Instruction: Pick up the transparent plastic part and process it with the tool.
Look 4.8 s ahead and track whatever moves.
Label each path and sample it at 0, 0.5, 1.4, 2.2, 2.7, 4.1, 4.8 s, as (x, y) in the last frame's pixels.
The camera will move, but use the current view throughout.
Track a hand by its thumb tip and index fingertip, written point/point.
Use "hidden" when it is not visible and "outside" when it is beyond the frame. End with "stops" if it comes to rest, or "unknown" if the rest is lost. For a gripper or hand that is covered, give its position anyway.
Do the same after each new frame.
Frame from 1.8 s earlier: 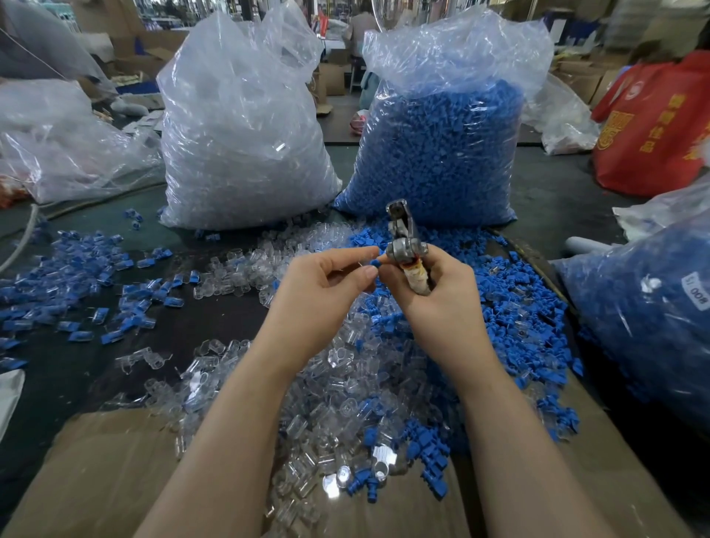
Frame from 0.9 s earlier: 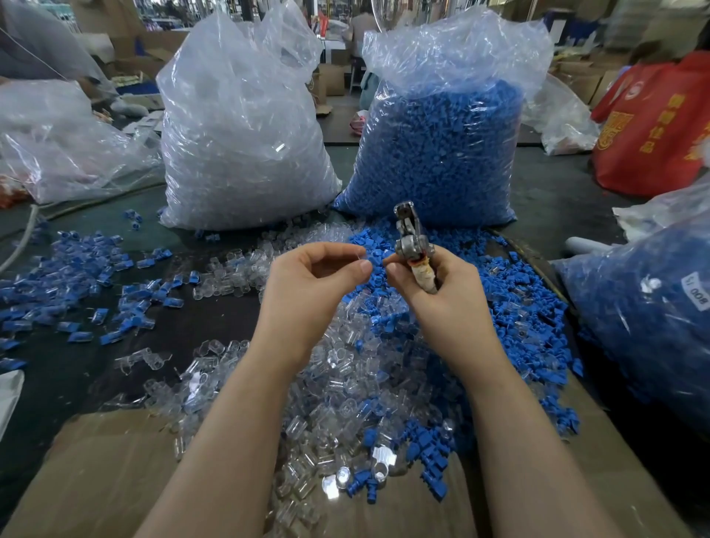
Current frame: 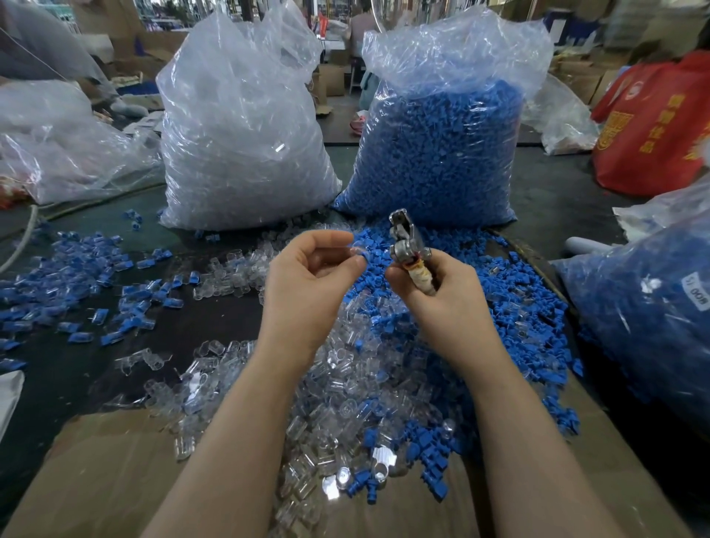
metal pliers with taped handle: (414, 262) (396, 281) (394, 287) (400, 284) (395, 290) (434, 290) (431, 241)
left hand: (364, 260)/(355, 238) (362, 260)/(351, 234) (361, 264)/(357, 232) (187, 250)/(204, 249) (380, 277)/(372, 279) (272, 313)/(273, 302) (339, 274)/(339, 263)
right hand: (385, 266)/(392, 275) (377, 293)/(380, 286) (386, 297)/(388, 293) (389, 295)/(405, 296) (394, 309)/(400, 290) (455, 317)/(466, 313) (419, 266)/(424, 280)

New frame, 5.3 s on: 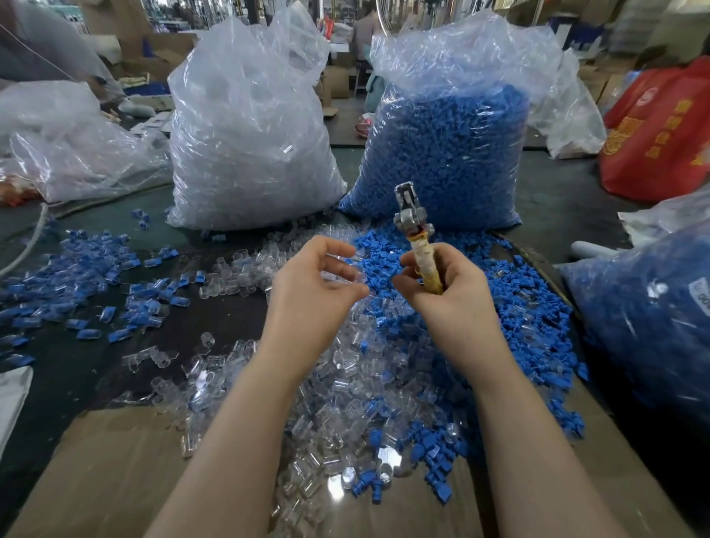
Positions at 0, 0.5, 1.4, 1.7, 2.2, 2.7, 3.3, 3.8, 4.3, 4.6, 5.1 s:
metal pliers with taped handle: (418, 238) (394, 254) (406, 238) (406, 237) (420, 241) (388, 273) (388, 277) (420, 272) (442, 286) (434, 297) (434, 293)
transparent plastic part: (362, 282) (370, 285) (376, 274) (375, 271) (362, 252) (351, 244) (355, 245) (217, 267) hidden hidden hidden
small blue plastic insert: hidden (381, 282) (382, 274) (380, 271) (365, 255) (357, 246) (359, 247) (217, 266) hidden hidden hidden
left hand: (367, 285)/(358, 254) (374, 297)/(385, 268) (379, 284)/(376, 265) (376, 280)/(374, 264) (360, 259)/(358, 245) (352, 254)/(348, 235) (353, 256)/(349, 234) (213, 265)/(223, 261) (214, 262)/(216, 253) (266, 305)/(277, 280) (272, 312)/(270, 306)
right hand: (393, 276)/(401, 266) (380, 291)/(393, 274) (381, 277)/(398, 265) (381, 278)/(396, 265) (395, 274)/(399, 274) (382, 306)/(392, 301) (400, 316)/(392, 304) (427, 285)/(431, 270) (463, 312)/(472, 311) (452, 317)/(459, 316) (452, 315)/(466, 308)

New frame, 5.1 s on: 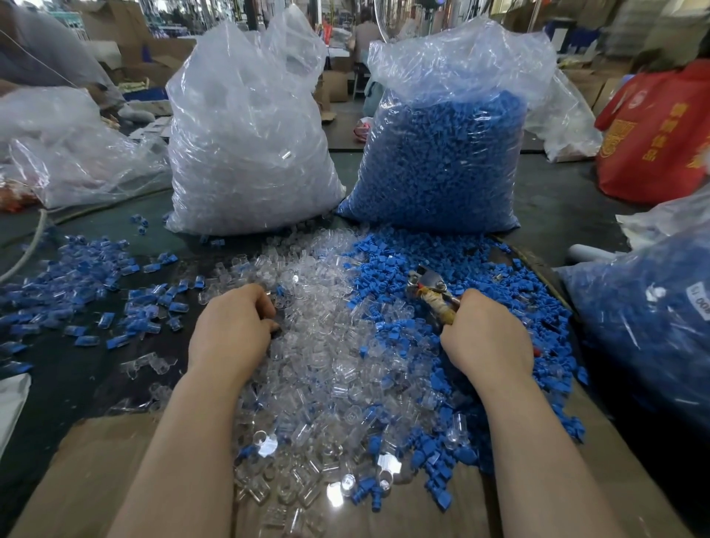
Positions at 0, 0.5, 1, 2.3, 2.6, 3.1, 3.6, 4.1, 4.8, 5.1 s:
metal pliers with taped handle: (434, 297) (448, 247) (447, 238) (424, 246) (402, 276) (397, 285) (396, 290) (395, 289) (406, 284) (394, 292)
transparent plastic part: hidden (351, 266) (377, 271) (374, 261) (360, 250) (361, 254) (361, 260) (360, 261) stops
small blue plastic insert: hidden hidden (399, 266) (378, 264) (367, 252) (366, 256) (366, 262) (365, 264) (360, 268) (359, 266)
left hand: (271, 317)/(269, 311) (344, 280)/(344, 260) (374, 284)/(373, 263) (380, 273)/(374, 255) (367, 265)/(361, 245) (363, 267)/(356, 240) (364, 272)/(356, 244) (361, 273)/(353, 245) (361, 278)/(360, 253) (356, 276)/(357, 247)
right hand: (451, 320)/(465, 313) (424, 270)/(423, 274) (398, 265)/(402, 264) (395, 272)/(392, 272) (391, 306)/(391, 303) (393, 315)/(397, 310) (412, 323)/(398, 315) (407, 324)/(395, 309) (413, 324)/(405, 305) (404, 327)/(396, 307)

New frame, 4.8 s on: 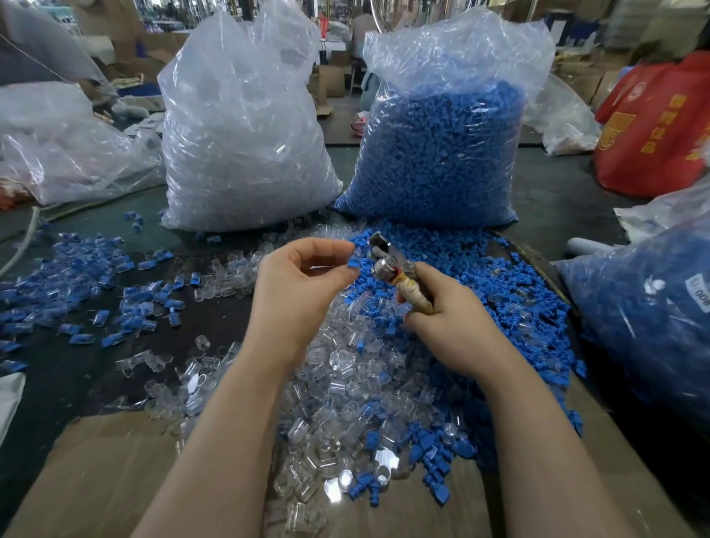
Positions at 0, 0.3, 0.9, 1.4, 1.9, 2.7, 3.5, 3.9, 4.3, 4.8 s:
metal pliers with taped handle: (402, 278) (390, 287) (388, 287) (390, 287) (389, 287) (386, 288) (411, 278) (447, 277) (432, 299) (435, 289)
transparent plastic part: (353, 261) (352, 259) (353, 262) (350, 261) (353, 261) (352, 263) (220, 273) hidden hidden hidden
small blue plastic insert: (355, 263) (354, 261) (355, 263) (351, 263) (356, 263) (354, 264) (221, 273) hidden hidden hidden
left hand: (356, 272)/(355, 248) (351, 270)/(351, 241) (353, 271)/(341, 231) (353, 270)/(339, 233) (354, 272)/(358, 255) (352, 272)/(344, 242) (217, 272)/(224, 270) (191, 270)/(196, 270) (286, 312)/(287, 298) (282, 287)/(287, 284)
right hand: (409, 319)/(401, 299) (400, 322)/(392, 302) (402, 323)/(388, 306) (406, 316)/(399, 314) (399, 325)/(391, 304) (401, 323)/(383, 307) (418, 290)/(420, 273) (465, 302)/(473, 300) (449, 315)/(457, 312) (459, 313)/(465, 316)

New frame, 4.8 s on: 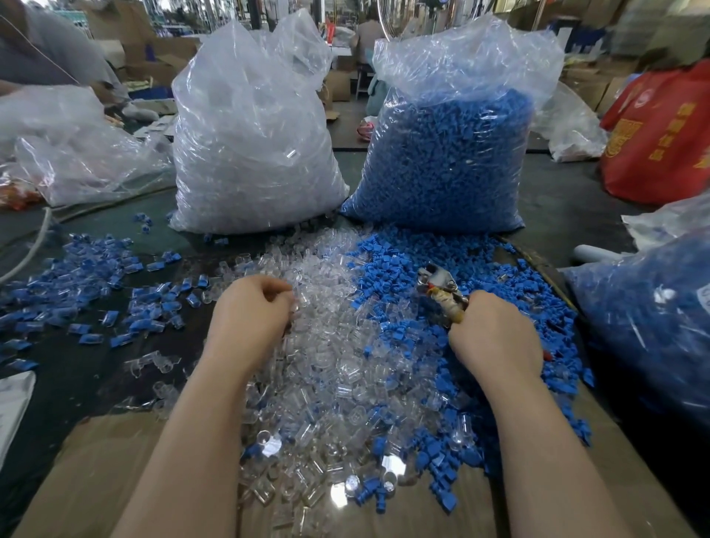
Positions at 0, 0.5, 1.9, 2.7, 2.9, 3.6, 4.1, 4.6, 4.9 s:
metal pliers with taped handle: (443, 295) (450, 244) (412, 253) (400, 279) (397, 283) (398, 288) (436, 281) (442, 297) (445, 300)
transparent plastic part: hidden (367, 276) (376, 269) (357, 253) (358, 252) (364, 259) (237, 263) hidden hidden
small blue plastic insert: hidden hidden (384, 268) (363, 255) (363, 255) (368, 261) (238, 263) hidden hidden
left hand: (290, 290)/(295, 288) (364, 289)/(366, 268) (385, 281)/(379, 258) (364, 267)/(358, 242) (364, 266)/(359, 242) (365, 272)/(359, 244) (234, 257)/(243, 259) (214, 265)/(222, 263) (291, 315)/(296, 303)
right hand: (466, 319)/(473, 323) (416, 267)/(416, 270) (388, 271)/(389, 279) (385, 306)/(394, 307) (386, 310)/(392, 308) (409, 320)/(399, 316) (444, 299)/(450, 299) (454, 320)/(464, 320) (452, 322)/(466, 315)

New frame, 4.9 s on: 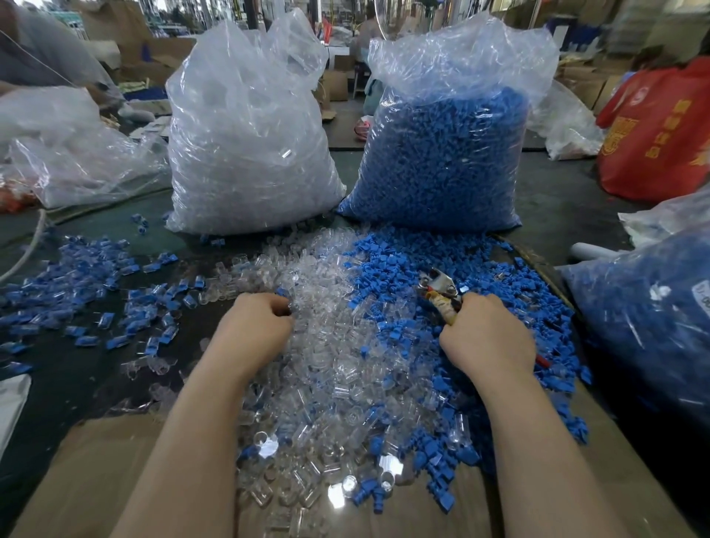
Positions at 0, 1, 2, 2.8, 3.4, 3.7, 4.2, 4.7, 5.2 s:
metal pliers with taped handle: (442, 298) (431, 295) (443, 252) (438, 298) (426, 297) (440, 270) (410, 284) (402, 286) (427, 250)
transparent plastic part: hidden hidden (360, 267) (353, 263) (353, 267) (353, 267) (341, 265) (346, 267) (369, 269)
left hand: (288, 315)/(293, 303) (297, 310)/(288, 306) (353, 275)/(360, 265) (350, 271)/(351, 257) (351, 283)/(350, 263) (352, 280)/(353, 263) (344, 278)/(344, 262) (346, 281)/(346, 265) (366, 281)/(370, 265)
right hand: (449, 321)/(463, 313) (440, 315)/(447, 309) (416, 277)/(417, 281) (448, 317)/(461, 318) (435, 315)/(444, 316) (440, 291)/(448, 296) (403, 302)/(419, 313) (395, 308)/(406, 308) (392, 275)/(392, 268)

